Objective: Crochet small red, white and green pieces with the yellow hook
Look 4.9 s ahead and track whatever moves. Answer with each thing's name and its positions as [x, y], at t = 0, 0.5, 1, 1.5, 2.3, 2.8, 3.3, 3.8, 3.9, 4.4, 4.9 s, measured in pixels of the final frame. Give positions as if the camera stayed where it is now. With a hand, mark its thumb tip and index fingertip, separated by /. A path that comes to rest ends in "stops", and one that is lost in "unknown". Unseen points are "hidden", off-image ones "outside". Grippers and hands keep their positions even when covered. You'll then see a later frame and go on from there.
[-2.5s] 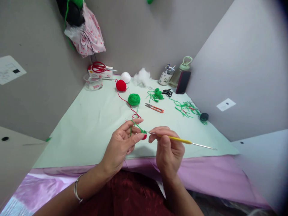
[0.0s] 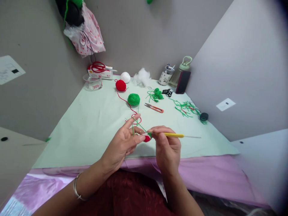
yellow crochet hook: [174, 135] [182, 143] [176, 157] [179, 136] [172, 136] [180, 138] [175, 145] [161, 157] [178, 139] [171, 134] [180, 132]
small red and green crochet piece: [148, 137] [143, 137] [145, 136] [144, 136] [146, 136] [143, 136] [140, 132] [142, 135] [139, 130] [146, 135] [144, 136]
left hand: [149, 134]/[141, 115] [144, 133]/[136, 113] [146, 133]/[136, 114] [146, 132]/[142, 117] [148, 134]/[146, 121] [144, 132]/[143, 122] [143, 130]/[144, 122] [146, 130]/[146, 123] [143, 128]/[143, 123] [145, 132]/[146, 124] [142, 130]/[146, 125]
right hand: [159, 132]/[153, 132] [161, 139]/[155, 137] [153, 142]/[146, 138] [163, 133]/[155, 134] [154, 131]/[149, 131] [161, 134]/[153, 132] [155, 137]/[148, 133] [148, 138]/[143, 133] [158, 133]/[153, 130] [155, 131]/[150, 131] [165, 131]/[156, 131]

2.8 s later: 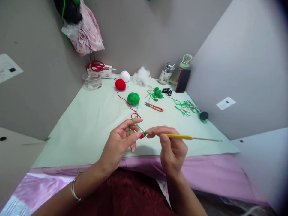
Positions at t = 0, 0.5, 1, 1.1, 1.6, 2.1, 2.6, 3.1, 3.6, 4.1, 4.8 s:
yellow crochet hook: [180, 137] [175, 144] [161, 156] [178, 138] [171, 133] [180, 131] [165, 165] [176, 133] [171, 142] [170, 134] [180, 134]
small red and green crochet piece: [142, 135] [139, 131] [141, 135] [139, 129] [146, 134] [144, 135] [142, 133] [139, 130] [145, 133] stops
left hand: [144, 131]/[143, 121] [143, 129]/[143, 121] [145, 130]/[146, 122] [142, 127]/[143, 122] [145, 131]/[145, 123] [142, 129]/[146, 124] [146, 134]/[143, 118] [140, 127]/[139, 116] [146, 130]/[144, 118] [145, 130]/[145, 120] [142, 131]/[144, 122]
right hand: [161, 133]/[153, 131] [155, 136]/[148, 132] [148, 137]/[143, 132] [158, 132]/[153, 129] [155, 130]/[150, 130] [164, 130]/[155, 130] [148, 141]/[141, 137] [161, 129]/[156, 129] [150, 134]/[146, 130] [154, 129]/[148, 129] [163, 132]/[155, 132]

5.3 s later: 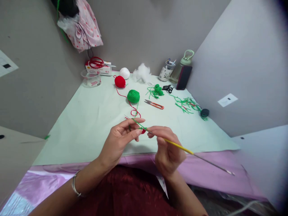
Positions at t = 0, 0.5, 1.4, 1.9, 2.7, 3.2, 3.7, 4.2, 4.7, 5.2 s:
yellow crochet hook: [181, 148] [177, 125] [179, 139] [182, 138] [181, 143] [156, 161] [180, 133] [175, 134] [181, 135] [177, 127]
right hand: [160, 135]/[152, 133] [165, 124]/[158, 126] [160, 132]/[152, 131] [161, 133]/[154, 131] [156, 135]/[149, 133] [144, 138]/[139, 134] [164, 130]/[158, 130] [157, 130]/[152, 128] [161, 129]/[155, 128] [164, 126]/[157, 128]

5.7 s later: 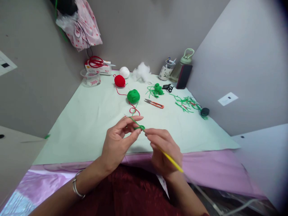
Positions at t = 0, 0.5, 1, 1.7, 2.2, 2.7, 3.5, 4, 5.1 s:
yellow crochet hook: [174, 163] [182, 133] [183, 134] [182, 144] [174, 156] [177, 144] [178, 128] [173, 134] [203, 131]
small red and green crochet piece: [141, 128] [143, 130] [143, 132] [141, 126] [144, 127] [139, 129] [142, 136] [144, 130] [150, 125]
left hand: [142, 129]/[142, 120] [143, 129]/[143, 119] [143, 128]/[146, 120] [142, 128]/[144, 120] [144, 128]/[142, 118] [141, 126]/[141, 114] [147, 134]/[150, 120] [146, 128]/[145, 117] [155, 121]/[151, 110]
right hand: [150, 142]/[144, 137] [163, 129]/[154, 128] [164, 131]/[157, 131] [157, 135]/[151, 132] [153, 137]/[147, 132] [155, 135]/[149, 129] [166, 126]/[160, 127] [154, 128]/[148, 126] [180, 123]/[173, 122]

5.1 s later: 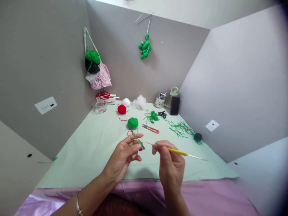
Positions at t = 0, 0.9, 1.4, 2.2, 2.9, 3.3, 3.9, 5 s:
yellow crochet hook: [177, 152] [176, 156] [161, 174] [171, 158] [156, 171] [168, 151] [159, 166] [172, 149]
small red and green crochet piece: [141, 147] [144, 147] [146, 151] [148, 150] [145, 152] [149, 149] hidden [146, 152]
left hand: [144, 143]/[143, 136] [147, 143]/[145, 143] [153, 148]/[145, 130] [150, 148]/[149, 138] [151, 150]/[144, 132] [150, 147]/[149, 137] [149, 146]/[146, 134] [147, 145]/[147, 136]
right hand: [163, 146]/[158, 145] [159, 149]/[153, 148] [153, 155]/[147, 151] [157, 150]/[153, 147] [149, 154]/[146, 148] [155, 146]/[150, 145] [151, 152]/[146, 148] [162, 146]/[157, 147]

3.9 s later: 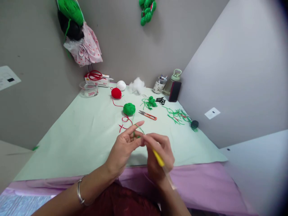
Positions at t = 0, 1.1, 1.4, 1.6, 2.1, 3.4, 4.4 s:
yellow crochet hook: [159, 160] [176, 139] [164, 157] [164, 157] [176, 142] [176, 145] [152, 122]
small red and green crochet piece: hidden [144, 143] [144, 144] [145, 147] [141, 145] [143, 145] [136, 122]
left hand: [148, 137]/[144, 122] [146, 136]/[145, 125] [148, 137]/[145, 123] [149, 137]/[150, 129] [145, 137]/[149, 130] [150, 138]/[147, 123] [140, 109]/[136, 113]
right hand: [150, 142]/[145, 138] [163, 136]/[157, 137] [149, 142]/[145, 137] [150, 142]/[146, 137] [162, 136]/[158, 136] [157, 139]/[153, 137] [147, 118]/[144, 113]

